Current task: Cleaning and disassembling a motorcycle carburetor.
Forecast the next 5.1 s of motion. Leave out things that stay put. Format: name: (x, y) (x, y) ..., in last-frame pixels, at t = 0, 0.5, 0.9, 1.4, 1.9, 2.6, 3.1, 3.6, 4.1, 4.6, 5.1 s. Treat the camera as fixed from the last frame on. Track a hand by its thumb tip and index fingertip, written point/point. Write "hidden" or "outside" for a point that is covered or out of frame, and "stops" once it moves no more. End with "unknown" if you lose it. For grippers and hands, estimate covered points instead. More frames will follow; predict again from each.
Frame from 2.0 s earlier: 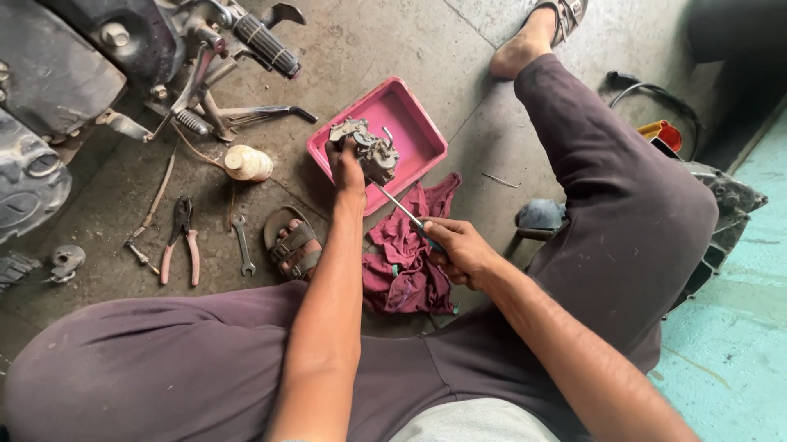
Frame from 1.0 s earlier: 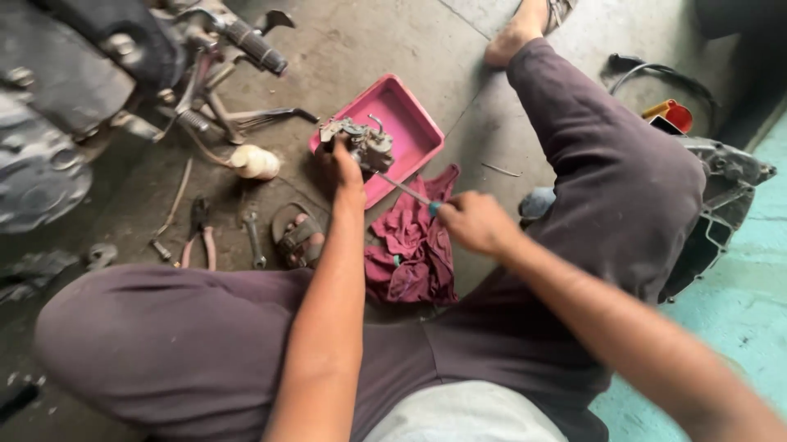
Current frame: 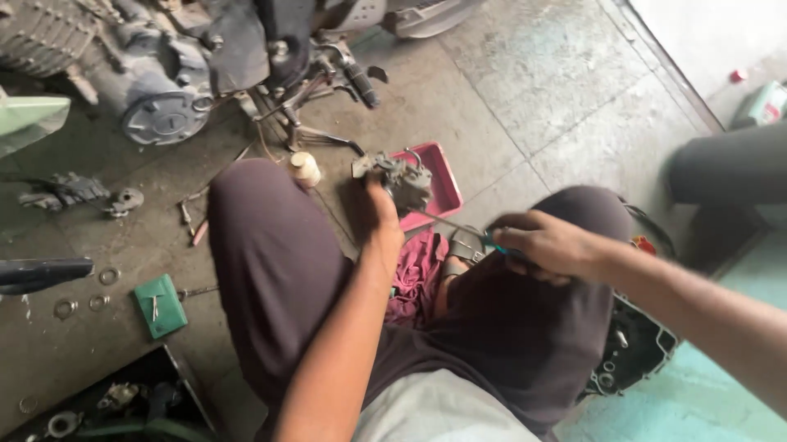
grey metal carburetor body: (393, 178) (425, 160) (386, 156) (398, 166) (395, 164) (399, 163) (398, 159) (395, 160) (394, 170) (401, 164) (409, 164)
teal-handled screwdriver: (484, 238) (520, 239) (609, 344) (543, 241) (497, 243) (493, 242) (498, 242) (502, 246) (493, 241) (506, 256) (499, 252)
metal carburetor float bowl: (416, 189) (448, 178) (411, 170) (420, 183) (420, 180) (424, 179) (424, 174) (422, 176) (418, 184) (427, 180) (432, 180)
left hand: (387, 171)/(386, 164) (407, 150)/(413, 139) (364, 146)/(383, 137) (378, 155)/(393, 148) (370, 159)/(380, 147) (374, 154)/(384, 142) (373, 152)/(389, 144) (369, 154)/(382, 141) (373, 162)/(389, 158) (379, 156)/(383, 143) (385, 155)/(395, 152)
right hand: (499, 234)/(488, 244) (529, 264)/(517, 228) (598, 362)/(588, 366) (552, 265)/(555, 245) (515, 264)/(505, 231) (514, 263)/(502, 228) (520, 260)/(505, 232) (530, 258)/(510, 239) (518, 269)/(497, 229) (531, 267)/(535, 274) (516, 252)/(492, 246)

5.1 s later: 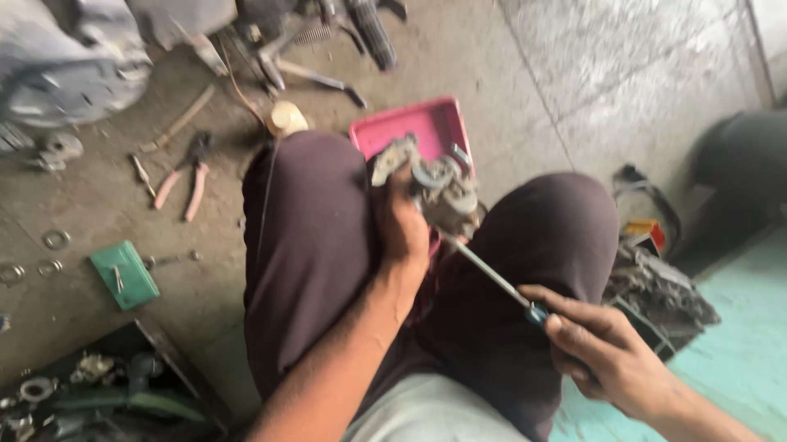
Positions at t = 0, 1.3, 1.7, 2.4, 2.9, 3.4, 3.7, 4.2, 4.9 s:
grey metal carburetor body: (430, 183) (414, 175) (409, 170) (410, 176) (413, 187) (427, 201) (452, 205) (458, 186) (423, 192)
teal-handled screwdriver: (526, 304) (506, 282) (530, 299) (533, 300) (528, 312) (526, 252) (530, 235) (499, 241) (486, 234)
metal carburetor float bowl: (457, 207) (442, 198) (440, 193) (442, 199) (446, 210) (464, 239) (462, 238) (459, 236) (455, 234)
left hand: (401, 169)/(414, 162) (389, 160)/(393, 141) (380, 168)/(381, 140) (382, 170)/(405, 156) (386, 177)/(397, 152) (397, 191)/(419, 172) (435, 201)/(437, 137) (406, 199)/(398, 151) (406, 203)/(426, 155)
right hand: (551, 316)/(517, 289) (531, 316)/(526, 275) (536, 319)/(556, 296) (517, 319)/(560, 296) (526, 320)/(553, 312) (510, 271)/(492, 252) (488, 268)/(482, 236) (468, 241)/(542, 181) (449, 261)/(481, 198)

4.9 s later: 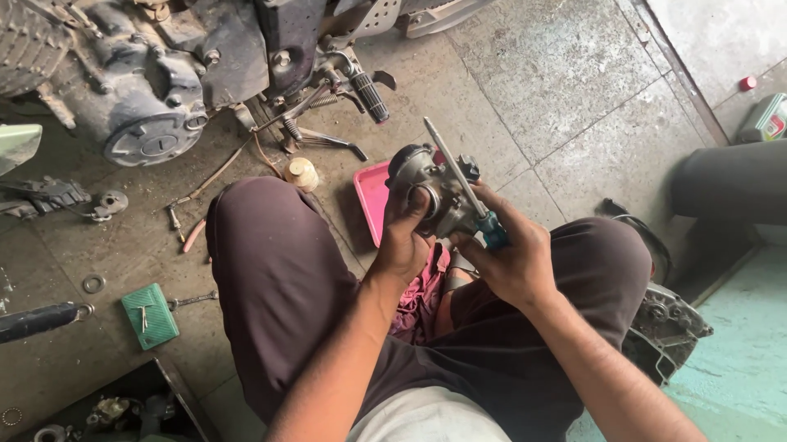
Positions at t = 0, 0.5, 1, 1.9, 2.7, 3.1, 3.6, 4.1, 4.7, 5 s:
grey metal carburetor body: (430, 187) (441, 194) (411, 187) (411, 177) (423, 182) (421, 176) (424, 179) (414, 182) (402, 187) (405, 195)
teal-handled screwdriver: (482, 214) (490, 225) (494, 226) (486, 310) (511, 299) (508, 286) (513, 290) (524, 279) (507, 256) (497, 243)
metal carburetor float bowl: (457, 219) (459, 227) (432, 214) (434, 204) (449, 205) (449, 197) (453, 201) (441, 194) (422, 196) (422, 199)
left hand: (417, 194)/(430, 164) (438, 193)/(448, 181) (399, 188)/(392, 162) (394, 176)/(395, 156) (415, 173)/(397, 157) (415, 163)/(391, 161) (418, 162)/(390, 161) (403, 165)/(379, 162) (382, 174)/(376, 183) (383, 177)/(386, 178)
right hand: (454, 239)/(476, 185) (467, 241)/(481, 206) (487, 254)/(478, 230) (498, 331)/(488, 301) (530, 298)/(510, 324) (524, 285)/(508, 314) (518, 292)/(515, 305) (525, 290)/(548, 284) (496, 276)/(540, 241) (483, 268)/(540, 229)

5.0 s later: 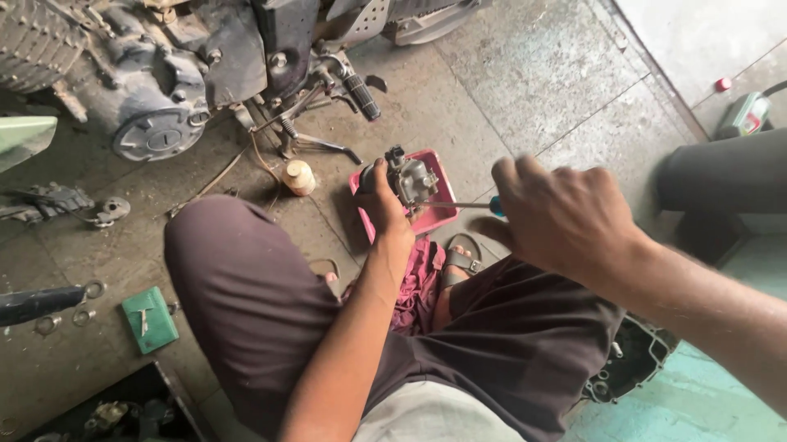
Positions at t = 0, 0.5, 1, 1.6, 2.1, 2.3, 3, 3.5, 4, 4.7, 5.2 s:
grey metal carburetor body: (401, 178) (399, 181) (399, 180) (400, 180) (397, 179) (397, 174) (400, 182) (398, 182) (399, 182) (395, 186) (384, 188)
teal-handled screwdriver: (489, 205) (458, 185) (442, 184) (429, 183) (482, 165) (488, 173) (504, 133) (476, 161) (472, 160) (466, 170) (464, 177)
metal carburetor float bowl: (417, 182) (411, 177) (410, 177) (410, 177) (405, 177) (406, 175) (407, 186) (405, 187) (407, 186) (402, 193) (394, 195)
left hand: (380, 160)/(382, 165) (369, 156)/(383, 167) (367, 158)/(392, 166) (365, 162)/(390, 170) (361, 164)/(387, 166) (361, 162)/(388, 161) (369, 168)/(398, 164) (368, 173)/(397, 166) (368, 172)/(396, 166) (367, 178)/(391, 177) (359, 186)/(380, 177)
right hand: (478, 228)/(528, 190) (457, 201)/(484, 165) (446, 195)/(479, 167) (459, 176)/(454, 152) (482, 176)/(497, 158) (488, 178)/(492, 168) (537, 161)/(562, 128) (500, 168)/(532, 134) (497, 169)/(528, 133) (497, 180)/(525, 176) (487, 187)/(494, 172)

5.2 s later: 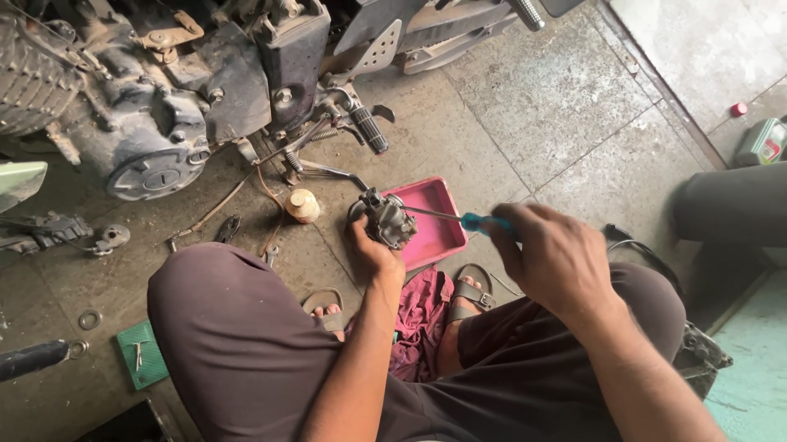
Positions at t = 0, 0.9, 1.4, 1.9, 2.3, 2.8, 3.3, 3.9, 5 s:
teal-handled screwdriver: (465, 220) (444, 216) (442, 214) (480, 181) (422, 188) (439, 190) (498, 150) (465, 156) (413, 207)
metal carburetor float bowl: (393, 226) (410, 228) (407, 227) (408, 227) (414, 227) (401, 232) (406, 228) (406, 226) (405, 216)
left hand: (359, 217)/(380, 208) (365, 228)/(383, 210) (365, 229)/(382, 211) (365, 226)/(378, 209) (378, 226)/(390, 210) (363, 228)/(373, 211) (364, 218)/(379, 209) (368, 219)/(380, 206) (358, 213)/(375, 200)
right hand: (487, 231)/(494, 215) (448, 225)/(485, 217) (438, 237)/(472, 193) (486, 198)/(483, 179) (413, 202)/(430, 213) (428, 201)/(445, 208) (467, 180)/(460, 151) (435, 179)/(437, 156) (400, 230)/(404, 205)

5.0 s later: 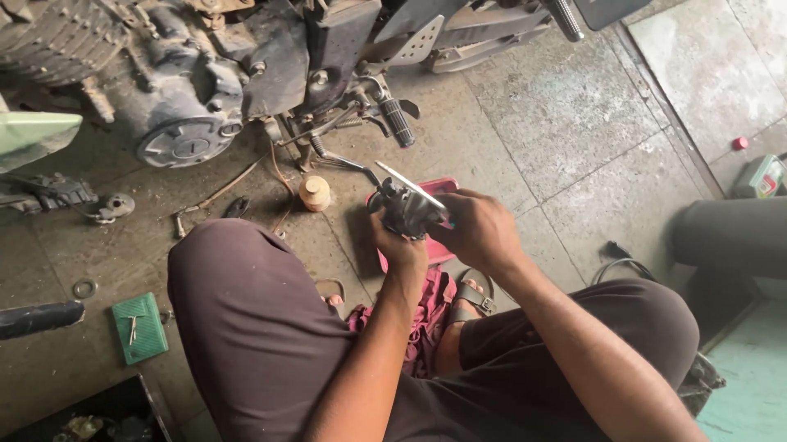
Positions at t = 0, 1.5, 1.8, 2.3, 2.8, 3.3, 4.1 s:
grey metal carburetor body: (403, 207) (360, 215) (364, 217) (393, 212) (383, 204) (395, 205) (393, 204)
teal-handled screwdriver: (440, 206) (430, 218) (485, 189) (525, 212) (501, 270) (494, 304) (496, 302)
metal carburetor float bowl: (425, 215) (421, 245) stops
left hand: (377, 208)/(395, 196) (327, 219)/(347, 194) (331, 217)/(356, 193) (354, 211)/(383, 187) (362, 204)/(364, 186) (378, 201)/(368, 179) (382, 200)/(367, 178)
right hand: (426, 228)/(431, 203) (427, 235)/(429, 225) (484, 205)/(487, 199) (528, 231)/(527, 196) (524, 299)/(501, 259) (511, 324)/(495, 288) (513, 321)/(499, 292)

